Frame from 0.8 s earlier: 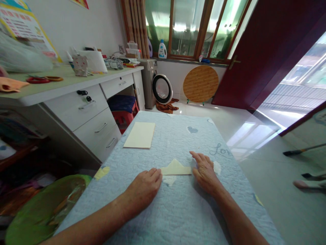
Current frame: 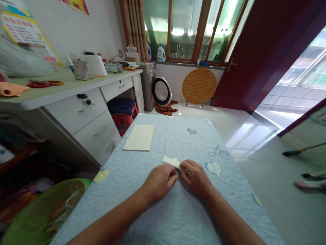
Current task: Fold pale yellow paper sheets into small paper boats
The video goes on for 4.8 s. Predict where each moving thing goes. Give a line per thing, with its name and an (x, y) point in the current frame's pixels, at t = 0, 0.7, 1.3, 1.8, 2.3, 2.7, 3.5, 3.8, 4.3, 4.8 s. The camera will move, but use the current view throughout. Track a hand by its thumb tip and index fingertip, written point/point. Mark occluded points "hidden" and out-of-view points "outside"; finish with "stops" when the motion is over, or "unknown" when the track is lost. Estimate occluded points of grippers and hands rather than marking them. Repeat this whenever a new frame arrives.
folded pale yellow paper: (175, 164) (178, 162) (179, 165) (178, 167) (181, 167) (181, 168) (181, 169) (179, 169) (185, 164) (187, 162)
left hand: (176, 177)/(175, 181) (181, 175)/(180, 164) (181, 177)/(178, 167) (183, 178)/(177, 169) (180, 178)/(176, 165) (179, 179)/(178, 163) (180, 176)/(179, 162) (180, 173)/(179, 163) (182, 175)/(181, 166) (179, 174)/(182, 173)
right hand: (182, 170)/(180, 172) (180, 169)/(180, 168) (178, 170)/(181, 165) (179, 168)/(181, 167) (183, 170)/(182, 165) (181, 167)/(182, 167) (183, 165)/(183, 164) (179, 166)/(180, 162) (181, 169)/(181, 160) (181, 170)/(183, 172)

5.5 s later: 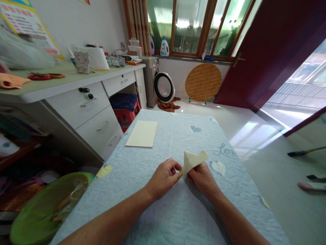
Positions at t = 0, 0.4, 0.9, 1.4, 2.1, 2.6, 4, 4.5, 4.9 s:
folded pale yellow paper: (192, 162) (193, 163) (188, 162) (180, 166) (181, 170) (181, 173) (181, 167) (182, 165) (184, 164)
left hand: (181, 174)/(182, 174) (182, 173)/(181, 174) (189, 178)/(181, 155) (180, 171)/(183, 158) (181, 168)/(182, 162) (178, 162)/(181, 164) (180, 162)/(178, 163) (180, 163)/(177, 157) (180, 169)/(184, 168)
right hand: (186, 170)/(186, 173) (187, 171)/(187, 172) (186, 171)/(183, 172) (182, 169)/(183, 170) (187, 169)/(184, 165) (189, 174)/(184, 168) (185, 163)/(188, 172) (186, 161)/(188, 168) (181, 169)/(183, 165)

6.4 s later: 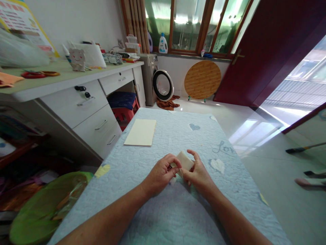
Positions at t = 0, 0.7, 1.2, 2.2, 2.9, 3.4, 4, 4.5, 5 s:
folded pale yellow paper: (184, 163) (179, 161) (179, 165) (182, 174) (182, 176) (183, 176) (182, 177) (182, 177) (182, 173)
left hand: (179, 169)/(180, 171) (177, 166)/(176, 164) (177, 161)/(180, 163) (180, 168)/(179, 171) (181, 170)/(181, 174) (182, 168)/(181, 169) (183, 168)/(179, 174) (182, 171)/(178, 176) (180, 167)/(175, 172)
right hand: (180, 169)/(187, 153) (187, 174)/(183, 152) (183, 165)/(180, 166) (180, 164)/(183, 170) (181, 166)/(184, 173) (184, 164)/(187, 174) (182, 167)/(184, 173) (183, 166)/(185, 172) (183, 165)/(187, 170)

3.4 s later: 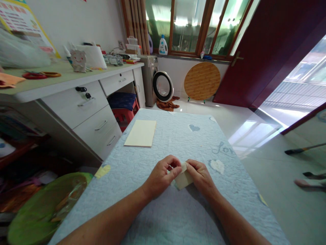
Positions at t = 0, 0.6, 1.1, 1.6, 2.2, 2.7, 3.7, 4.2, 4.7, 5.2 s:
folded pale yellow paper: (183, 177) (182, 178) (182, 177) (182, 173) (183, 165) (180, 164) (178, 171) stops
left hand: (182, 169)/(181, 169) (183, 169)/(179, 174) (182, 171)/(178, 176) (180, 168)/(175, 173) (178, 163)/(172, 169) (179, 165)/(173, 169) (174, 180)/(175, 173) (179, 175)/(177, 177) (175, 177)/(176, 175) (174, 177)/(178, 176)
right hand: (184, 164)/(187, 175) (182, 167)/(184, 173) (183, 166)/(185, 172) (183, 166)/(187, 171) (179, 171)/(179, 167) (183, 164)/(183, 168) (185, 179)/(180, 174) (184, 177)/(180, 175) (185, 181)/(182, 177) (181, 181)/(179, 179)

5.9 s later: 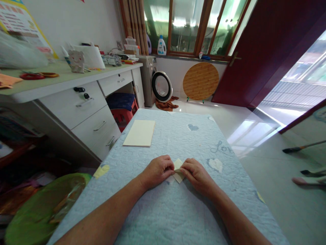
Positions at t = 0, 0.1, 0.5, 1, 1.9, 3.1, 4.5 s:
left hand: (173, 172)/(173, 174) (173, 171)/(173, 174) (172, 170)/(171, 171) (171, 167)/(171, 169) (171, 164)/(169, 168) (179, 179)/(180, 179) (172, 175)/(173, 181)
right hand: (180, 170)/(182, 177) (181, 174)/(182, 175) (185, 170)/(184, 172) (186, 166)/(185, 170) (184, 164)/(187, 169) (185, 165)/(187, 169) (185, 172)/(176, 173)

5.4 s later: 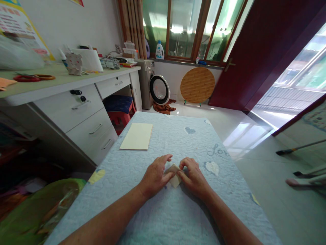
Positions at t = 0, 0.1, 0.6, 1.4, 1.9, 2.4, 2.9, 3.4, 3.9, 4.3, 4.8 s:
folded pale yellow paper: (174, 176) (174, 175) (177, 168) (173, 174) (172, 171) stops
left hand: (172, 172)/(173, 158) (173, 170)/(175, 167) (176, 169)/(175, 167) (165, 179)/(168, 179) (165, 175)/(165, 179) (166, 171)/(165, 175) (166, 169)/(163, 173) (165, 169)/(163, 172) (173, 177)/(175, 177) (171, 182)/(175, 177) (171, 182)/(175, 177)
right hand: (180, 172)/(180, 172) (179, 171)/(180, 171) (181, 169)/(181, 173) (181, 180)/(175, 180) (179, 173)/(177, 176) (179, 170)/(180, 175) (179, 170)/(181, 175) (179, 169)/(181, 175) (179, 169)/(181, 174) (179, 170)/(182, 173) (185, 172)/(181, 166)

